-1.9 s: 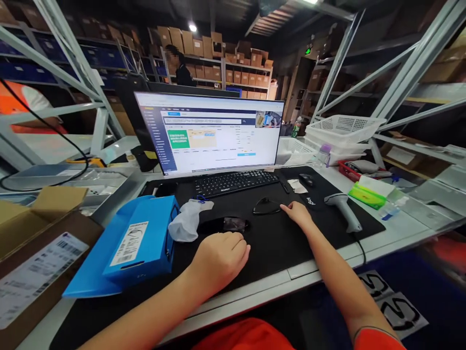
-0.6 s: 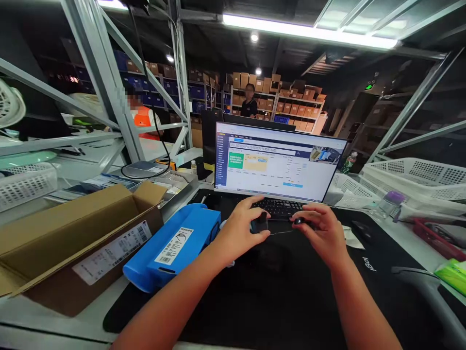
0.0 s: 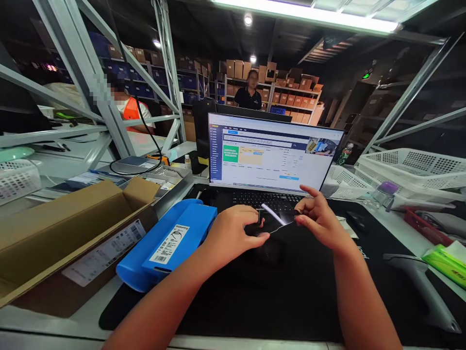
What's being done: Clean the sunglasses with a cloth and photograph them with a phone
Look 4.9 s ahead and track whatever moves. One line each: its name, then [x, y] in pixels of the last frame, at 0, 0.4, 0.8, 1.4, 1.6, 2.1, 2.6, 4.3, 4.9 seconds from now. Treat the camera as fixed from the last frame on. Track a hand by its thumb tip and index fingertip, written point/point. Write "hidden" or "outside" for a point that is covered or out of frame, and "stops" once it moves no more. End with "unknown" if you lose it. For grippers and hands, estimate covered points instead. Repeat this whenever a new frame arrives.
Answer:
black-framed sunglasses: [275, 218] [250, 195] [255, 209] [286, 210] [279, 219] [275, 218] [270, 217] [268, 213] [260, 202]
white cleaning cloth: [347, 227] [347, 227] [347, 227] [347, 227] [347, 227] [343, 223] [339, 221] hidden [284, 204]
left hand: [268, 233]/[263, 231] [243, 191]/[244, 198] [244, 190]/[250, 197] [267, 229]/[259, 188] [266, 223]/[266, 199] [262, 218]/[266, 208] [258, 217]/[262, 206] [252, 217]/[259, 204] [248, 210]/[252, 195]
right hand: [296, 214]/[298, 189] [272, 227]/[256, 221] [282, 216]/[274, 216] [314, 200]/[303, 197] [308, 205]/[295, 201] [314, 203]/[308, 197] [345, 223]/[349, 225] unknown

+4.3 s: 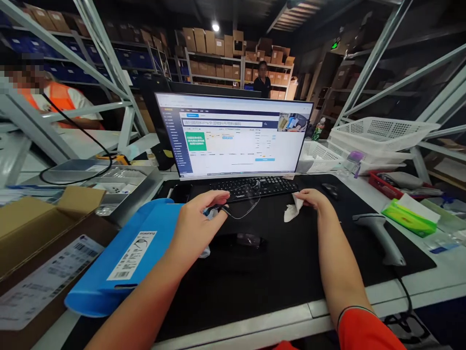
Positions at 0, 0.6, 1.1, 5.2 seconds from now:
black-framed sunglasses: [239, 202] [229, 192] [249, 199] hidden
white cleaning cloth: hidden [254, 190] [248, 211] [332, 203]
left hand: [222, 210]/[228, 194] [216, 203]/[218, 187] [233, 216]/[238, 196] unknown

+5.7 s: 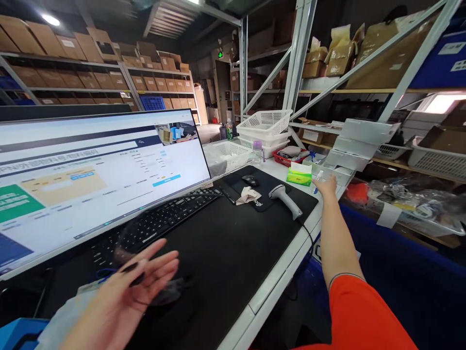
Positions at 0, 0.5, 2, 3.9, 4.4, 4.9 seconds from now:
black-framed sunglasses: [131, 248] [219, 273] [221, 266] [181, 231] [158, 224] [144, 221]
white cleaning cloth: [248, 195] [248, 195] [248, 195] hidden [161, 264] [150, 247]
small clear spray bottle: [320, 179] [320, 197] [302, 238] [315, 190] stops
left hand: [151, 257]/[158, 244] [223, 260]/[244, 264] [224, 258]/[239, 266] [161, 244]/[166, 226] [154, 247]/[156, 228] [149, 256]/[136, 234]
right hand: [315, 178]/[327, 173] [309, 199]/[316, 188] [294, 226]/[300, 201] unknown

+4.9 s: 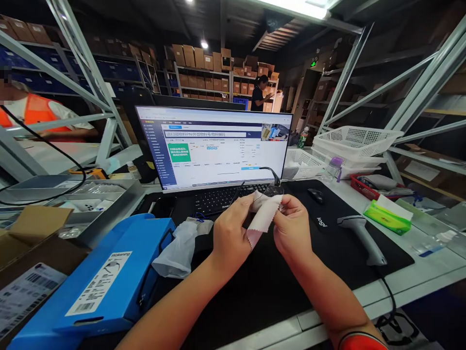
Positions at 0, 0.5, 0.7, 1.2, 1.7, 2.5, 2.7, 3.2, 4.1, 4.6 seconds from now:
black-framed sunglasses: [265, 192] [266, 197] [264, 194] [263, 197] [259, 199] [255, 201] [258, 204] [260, 218] [252, 226] [248, 218]
white cleaning cloth: [263, 213] [280, 209] [272, 210] [270, 213] [273, 212] [261, 214] [269, 212] [273, 218] [258, 238] [244, 232]
left hand: [259, 218]/[258, 199] [256, 215]/[266, 197] [253, 213]/[257, 196] [249, 214]/[256, 194] [247, 212]/[257, 192] [250, 214]/[258, 194] [248, 214]/[261, 194] [245, 218]/[259, 203] [248, 217]/[255, 210] [245, 215]/[253, 209]
right hand: [261, 209]/[274, 206] [283, 191]/[296, 196] [265, 213]/[286, 219] [266, 208]/[284, 218] [269, 207]/[289, 216] [263, 212]/[284, 219] [273, 197]/[287, 200] [292, 215]/[304, 219] [279, 231]/[288, 227] [260, 227]/[274, 225]

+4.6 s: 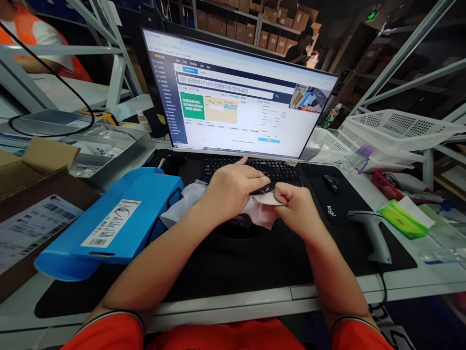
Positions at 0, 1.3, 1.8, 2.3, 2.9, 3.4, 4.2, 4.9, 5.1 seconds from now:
black-framed sunglasses: [262, 193] [278, 191] [255, 178] [248, 173] [260, 178] [255, 177] [270, 185] [260, 189] [260, 191]
white cleaning cloth: [264, 208] [317, 184] [274, 189] [273, 187] [278, 185] [277, 187] [331, 190] [280, 209] [275, 210]
left hand: [260, 188]/[270, 184] [250, 180]/[262, 173] [245, 173]/[252, 165] [245, 171]/[253, 165] [253, 184]/[262, 174] [252, 184]/[259, 175] [245, 177]/[259, 163] [250, 183]/[266, 172] [248, 184]/[265, 176]
right hand: [274, 204]/[291, 206] [328, 181]/[354, 197] [247, 216]/[250, 214] [255, 210]/[247, 210] [266, 202]/[265, 206] [258, 205]/[257, 209] [330, 171]/[337, 176] [286, 207]/[286, 203] [281, 211]/[294, 211]

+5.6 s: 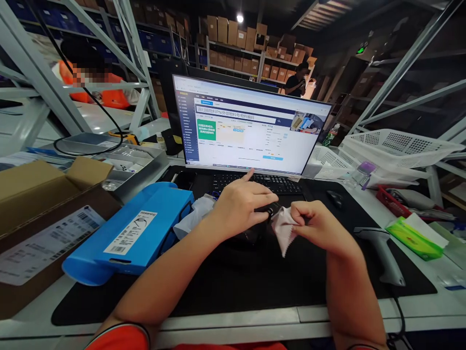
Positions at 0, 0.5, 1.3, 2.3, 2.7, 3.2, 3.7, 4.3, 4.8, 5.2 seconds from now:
black-framed sunglasses: [272, 211] [275, 202] [280, 187] [279, 187] [298, 205] [286, 193] [285, 185] [284, 216] [286, 225] [283, 228]
white cleaning cloth: [284, 227] [273, 222] [278, 217] [278, 202] [316, 198] [298, 196] [285, 207] [309, 216] [311, 235] [297, 232]
left hand: [268, 206]/[278, 204] [275, 207]/[281, 208] [274, 219]/[276, 195] [275, 202]/[272, 198] [286, 213]/[291, 214] [283, 208]/[282, 206] [269, 201]/[277, 200] [272, 215]/[274, 220] [276, 224]/[273, 226] [279, 228]/[274, 229]
right hand: [290, 226]/[304, 226] [283, 218]/[298, 222] [284, 219]/[300, 222] [277, 210]/[294, 220] [316, 186]/[316, 187] [293, 195]/[300, 200] [280, 205]/[305, 217] [318, 215]/[341, 218] [317, 231]/[331, 225] [309, 231]/[313, 227]

